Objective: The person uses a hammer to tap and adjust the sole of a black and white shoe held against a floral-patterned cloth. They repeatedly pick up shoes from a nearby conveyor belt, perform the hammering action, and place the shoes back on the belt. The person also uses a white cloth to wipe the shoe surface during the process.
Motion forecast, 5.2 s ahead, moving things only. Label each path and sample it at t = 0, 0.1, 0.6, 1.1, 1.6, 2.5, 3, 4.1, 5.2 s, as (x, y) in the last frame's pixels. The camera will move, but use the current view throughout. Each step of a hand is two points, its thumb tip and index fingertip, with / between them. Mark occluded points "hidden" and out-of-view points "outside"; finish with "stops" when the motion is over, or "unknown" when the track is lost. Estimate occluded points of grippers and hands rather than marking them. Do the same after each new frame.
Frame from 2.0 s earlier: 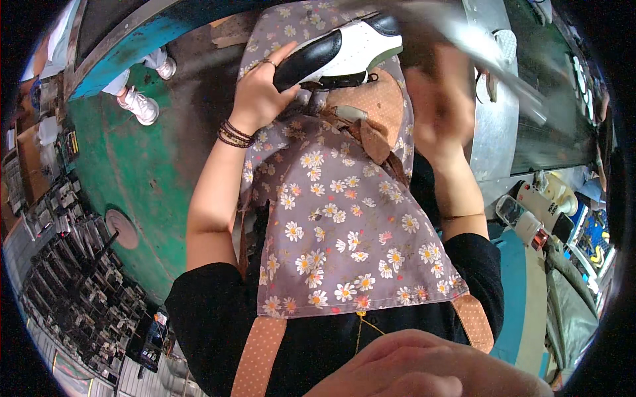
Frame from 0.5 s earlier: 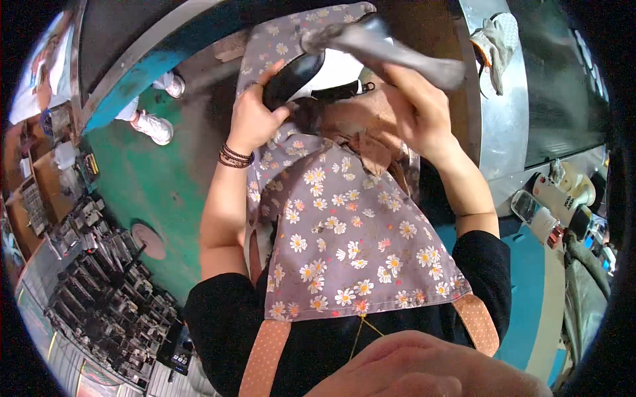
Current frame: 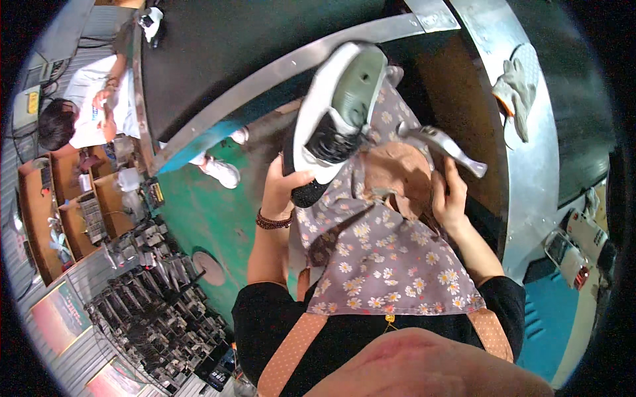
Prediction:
black and white shoe: (333, 121) (291, 91) (226, 36) (86, 36) stops
wooden-handled hammer: (439, 154) (414, 163) (402, 161) (402, 159) (434, 153) (496, 143) (526, 147) (550, 220) (550, 220)
left hand: (309, 171)/(308, 144) (278, 147)/(285, 119) (223, 47)/(234, 42) (402, 64)/(414, 40) (466, 333)/(489, 323) (385, 171)/(388, 147) (385, 163)/(384, 141) (370, 151)/(369, 146) outside
right hand: (432, 175)/(436, 156) (419, 182)/(420, 163) (411, 188)/(410, 163) (410, 183)/(409, 156) (413, 158)/(414, 133) (491, 149)/(501, 128) (520, 151)/(527, 138) (392, 171)/(388, 154) (394, 215)/(394, 198)

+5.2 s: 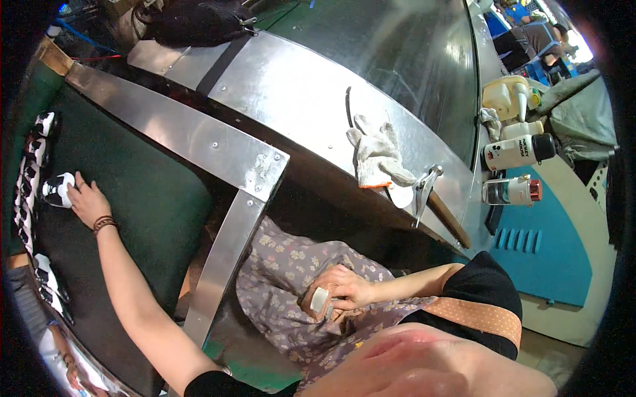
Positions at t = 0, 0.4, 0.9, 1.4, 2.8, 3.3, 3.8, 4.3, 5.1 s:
black and white shoe: (62, 191) (69, 202) (133, 279) (223, 324) (287, 288) (285, 287) (284, 295) stops
white wiping tissue: hidden (335, 301) (336, 311) (331, 305) (362, 302) (355, 309) (344, 293) (407, 223) (344, 275)
white tissue piece: hidden hidden hidden hidden hidden hidden hidden (345, 321) (321, 296)
left hand: (88, 185)/(76, 175) (97, 218)/(88, 204) (151, 311)/(153, 282) (260, 350)/(232, 327) (297, 332)/(264, 293) (304, 327)/(265, 293) (360, 310)/(299, 283) (341, 323)/(336, 313) (339, 304)/(334, 298)
right hand: (330, 305)/(321, 296) (330, 311)/(321, 300) (339, 308)/(335, 302) (336, 308)/(330, 297) (368, 289)/(362, 297) (356, 306)/(342, 300) (357, 278)/(326, 275) (425, 185)/(422, 191) (341, 284)/(334, 272)

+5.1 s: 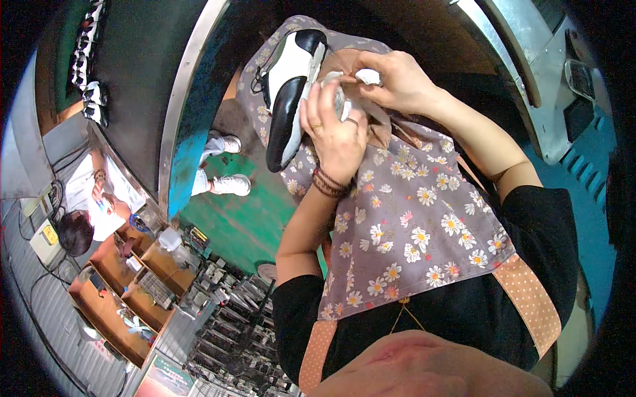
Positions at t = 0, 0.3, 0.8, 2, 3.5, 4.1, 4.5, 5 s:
black and white shoe: (291, 91) (286, 95) (290, 87) (292, 92) (290, 87) (301, 79) stops
wooden-handled hammer: (517, 50) (517, 50) (517, 50) (517, 50) hidden outside (386, 63) (376, 109)
white wiping tissue: (368, 76) (375, 87) (425, 227) (473, 214) outside hidden hidden hidden
white tissue piece: (343, 105) hidden hidden hidden (361, 89) (361, 89) (361, 89) hidden
left hand: (363, 119)/(356, 108) (328, 73)/(313, 45) (326, 120)/(310, 94) (268, 117)/(253, 108) (274, 111)/(249, 104) (321, 116)/(269, 100) stops
right hand: (363, 88)/(354, 69) (371, 103)/(360, 87) (458, 300)/(469, 264) (441, 338)/(461, 333) outside outside (352, 82)/(347, 66) (377, 94)/(368, 88)

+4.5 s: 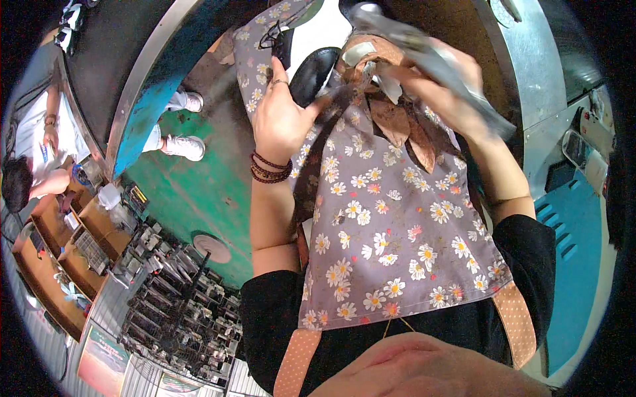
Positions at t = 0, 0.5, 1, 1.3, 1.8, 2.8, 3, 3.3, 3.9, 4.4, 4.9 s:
wooden-handled hammer: (429, 71) (391, 111) (528, 94) (376, 69) (403, 89) (428, 44) (375, 50) (367, 46) (357, 61) (369, 96) (361, 55)
left hand: (326, 100)/(270, 62) (329, 99)/(273, 62) (335, 95)/(274, 58) (326, 102)/(275, 61) (322, 101)/(275, 57) (314, 97)/(270, 54) (321, 98)/(270, 58) (319, 87)/(269, 55) (319, 83)/(274, 53) (322, 95)/(279, 53) (320, 99)/(280, 52)
right hand: (394, 78)/(394, 58) (401, 97)/(401, 89) (495, 112)/(468, 60) (389, 94)/(378, 69) (389, 110)/(374, 81) (397, 78)/(391, 46) (376, 72)/(366, 46) (377, 71)/(369, 46) (366, 88)/(363, 70) (369, 103)/(348, 70) (374, 78)/(367, 60)

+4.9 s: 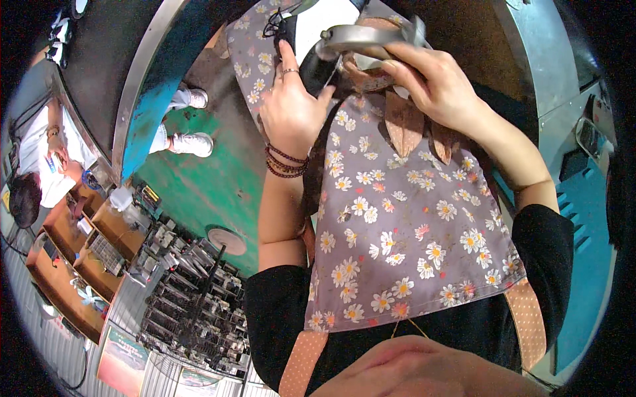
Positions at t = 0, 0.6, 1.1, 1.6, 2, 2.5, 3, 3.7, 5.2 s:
black and white shoe: (320, 28) (321, 31) (316, 36) (311, 29) (311, 28) (306, 42) (323, 44) (327, 46) (334, 37)
wooden-handled hammer: (370, 42) (366, 72) (411, 18) (352, 49) (337, 70) (337, 18) outside (361, 38) (337, 88)
left hand: (327, 88)/(280, 41) (330, 85)/(280, 39) (327, 86)/(275, 41) (320, 83)/(274, 41) (317, 83)/(300, 55) (310, 74)/(290, 40) (312, 96)/(276, 54) (309, 90)/(283, 56) (310, 96)/(285, 53)
right hand: (385, 66)/(376, 46) (388, 86)/(376, 71) (403, 44)/(392, 15) (369, 74)/(353, 51) (349, 85)/(318, 49) (355, 43)/(343, 22) (382, 26)/outside (356, 79)/(334, 45) (361, 101)/(334, 72)

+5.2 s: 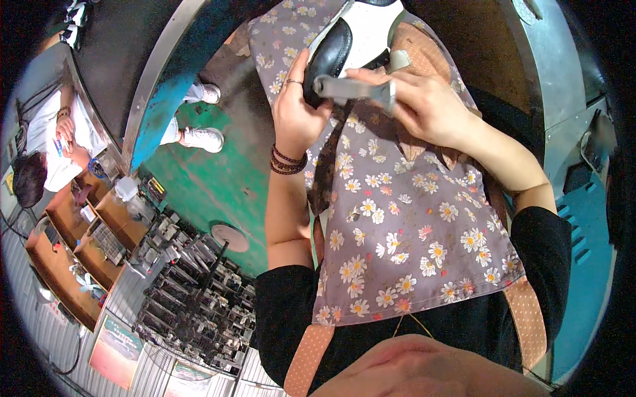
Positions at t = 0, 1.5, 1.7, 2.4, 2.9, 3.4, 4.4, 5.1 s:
black and white shoe: (353, 42) (348, 51) (347, 50) (352, 37) (352, 37) (348, 43) (344, 51) (344, 49)
wooden-handled hammer: (356, 91) (392, 20) (388, 19) (359, 91) (348, 85) (359, 139) (388, 23) (385, 46)
right hand: (377, 105)/(354, 76) (397, 51)/(383, 26) (401, 42)/(391, 20) (379, 101)/(343, 62) (380, 101)/(348, 66) (378, 133)/(349, 101) (393, 52)/(380, 28) (390, 73)/(379, 49)

